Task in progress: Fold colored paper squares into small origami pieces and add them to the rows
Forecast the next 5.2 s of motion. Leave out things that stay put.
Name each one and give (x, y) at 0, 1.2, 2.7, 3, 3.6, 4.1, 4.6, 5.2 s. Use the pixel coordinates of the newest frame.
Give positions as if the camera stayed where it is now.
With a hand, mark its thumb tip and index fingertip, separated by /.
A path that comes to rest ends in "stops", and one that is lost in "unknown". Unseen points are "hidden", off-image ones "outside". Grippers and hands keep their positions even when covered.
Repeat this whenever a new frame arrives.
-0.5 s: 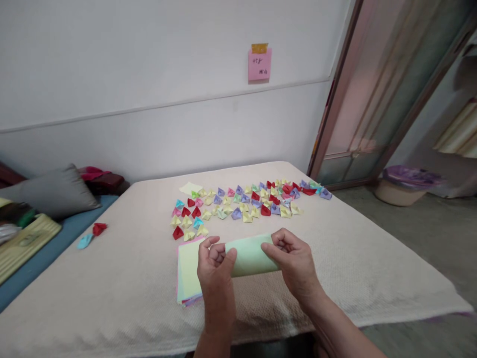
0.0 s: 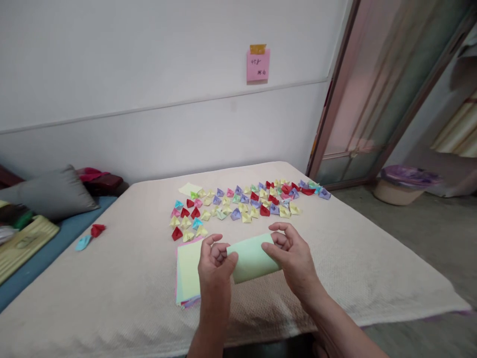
light green paper sheet: (253, 258) (245, 247) (251, 242) (246, 242) (248, 241) (242, 243) (246, 251) (252, 255)
left hand: (236, 251)/(220, 237) (237, 264)/(238, 235) (230, 245)/(227, 233) (250, 253)/(250, 257) (233, 252)/(230, 255) (238, 253)/(237, 249) (237, 256)/(230, 241) (241, 254)/(241, 264)
right hand: (263, 242)/(272, 230) (254, 254)/(250, 242) (260, 255)/(257, 233) (254, 254)/(258, 235) (254, 252)/(259, 237) (246, 263)/(251, 241) (263, 247)/(260, 234) (262, 250)/(263, 255)

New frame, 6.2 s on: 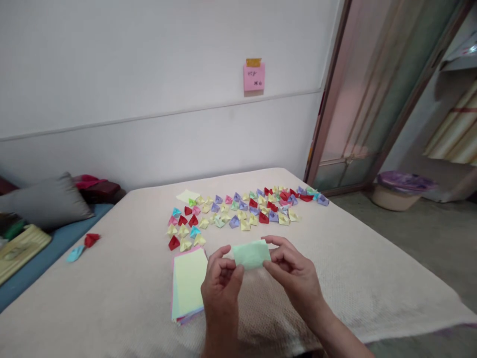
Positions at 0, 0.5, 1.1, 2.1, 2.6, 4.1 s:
light green paper sheet: (251, 255) (251, 254) (253, 256) (249, 257) (249, 257) (241, 252)
left hand: (241, 263)/(238, 270) (241, 262)/(231, 260) (247, 268)/(247, 265) (232, 255)/(231, 251) (235, 257)/(238, 255) (244, 264)/(240, 253)
right hand: (265, 259)/(272, 268) (264, 258)/(274, 256) (254, 269)/(253, 267) (265, 262)/(262, 266) (266, 262)/(262, 268) (254, 263)/(258, 269)

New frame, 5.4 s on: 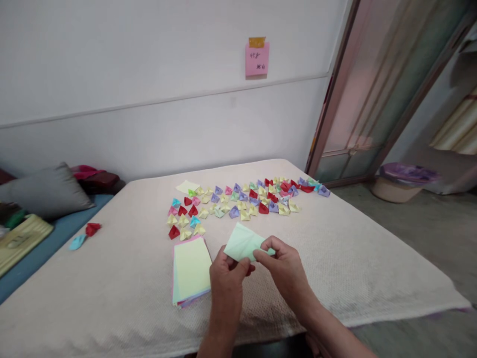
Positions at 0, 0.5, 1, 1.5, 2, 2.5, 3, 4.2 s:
light green paper sheet: (244, 244) (246, 243) (244, 243) (248, 250) (252, 252) (249, 249) (247, 244) (253, 240)
left hand: (249, 255)/(245, 246) (248, 255)/(243, 247) (244, 255)/(239, 243) (249, 262)/(245, 249) (238, 251)/(230, 242) (223, 246)/(222, 234) (232, 252)/(214, 232) (245, 254)/(229, 234)
right hand: (257, 252)/(266, 258) (252, 254)/(261, 228) (258, 249)/(258, 231) (260, 252)/(260, 229) (258, 258)/(251, 240) (256, 258)/(254, 228) (250, 267)/(246, 263) (256, 250)/(265, 257)

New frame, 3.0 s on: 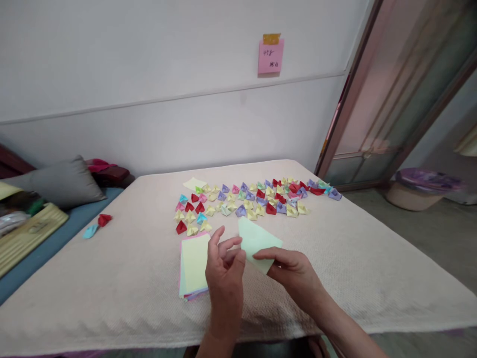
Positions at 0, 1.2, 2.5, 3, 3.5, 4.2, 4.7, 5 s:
left hand: (241, 249)/(223, 229) (254, 252)/(238, 232) (249, 251)/(232, 233) (251, 251)/(233, 234) (250, 251)/(236, 236) (257, 253)/(255, 248) (249, 250)/(249, 262) (247, 249)/(244, 267)
right hand: (260, 265)/(255, 260) (266, 249)/(275, 256) (269, 241)/(268, 236) (261, 249)/(262, 261) (266, 247)/(264, 240) (268, 252)/(268, 237) (271, 251)/(273, 243) (269, 252)/(274, 243)

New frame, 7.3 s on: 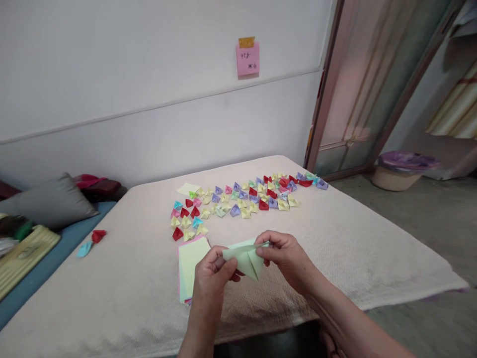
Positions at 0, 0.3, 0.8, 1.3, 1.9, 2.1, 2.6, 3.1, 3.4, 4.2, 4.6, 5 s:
left hand: (237, 257)/(233, 258) (233, 254)/(235, 249) (236, 258)/(239, 250) (254, 260)/(235, 249) (245, 257)/(235, 256) (235, 255)/(233, 251) (229, 259)/(233, 259) (244, 255)/(224, 240) (239, 254)/(219, 238) (239, 251)/(222, 237) (226, 246)/(219, 237) (218, 245)/(219, 236)
right hand: (257, 250)/(257, 248) (258, 249)/(258, 247) (258, 250)/(257, 248) (255, 251)/(256, 248) (256, 254)/(254, 250) (258, 253)/(253, 250) (266, 257)/(261, 259) (260, 259)/(255, 263) (261, 250)/(265, 239) (254, 248)/(258, 253) (256, 250)/(259, 254) (258, 249)/(261, 254)

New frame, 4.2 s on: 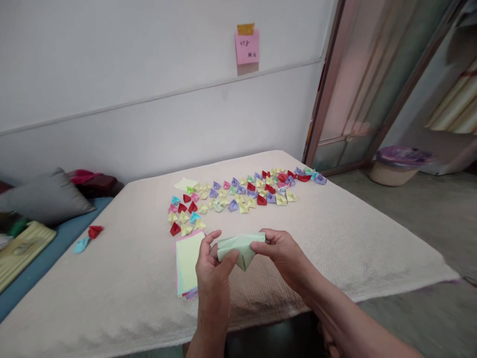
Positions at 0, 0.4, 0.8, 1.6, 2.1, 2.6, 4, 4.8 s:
left hand: (236, 247)/(219, 232) (223, 242)/(216, 232) (215, 240)/(216, 231) (227, 252)/(227, 247) (227, 250)/(224, 249) (225, 251)/(221, 250) (239, 251)/(232, 242) (232, 248)/(232, 248)
right hand: (251, 243)/(255, 248) (253, 245)/(256, 249) (254, 244)/(258, 249) (257, 241)/(263, 249) (256, 240)/(262, 248) (256, 242)/(263, 250) (256, 241)/(261, 249) (258, 236)/(257, 241)

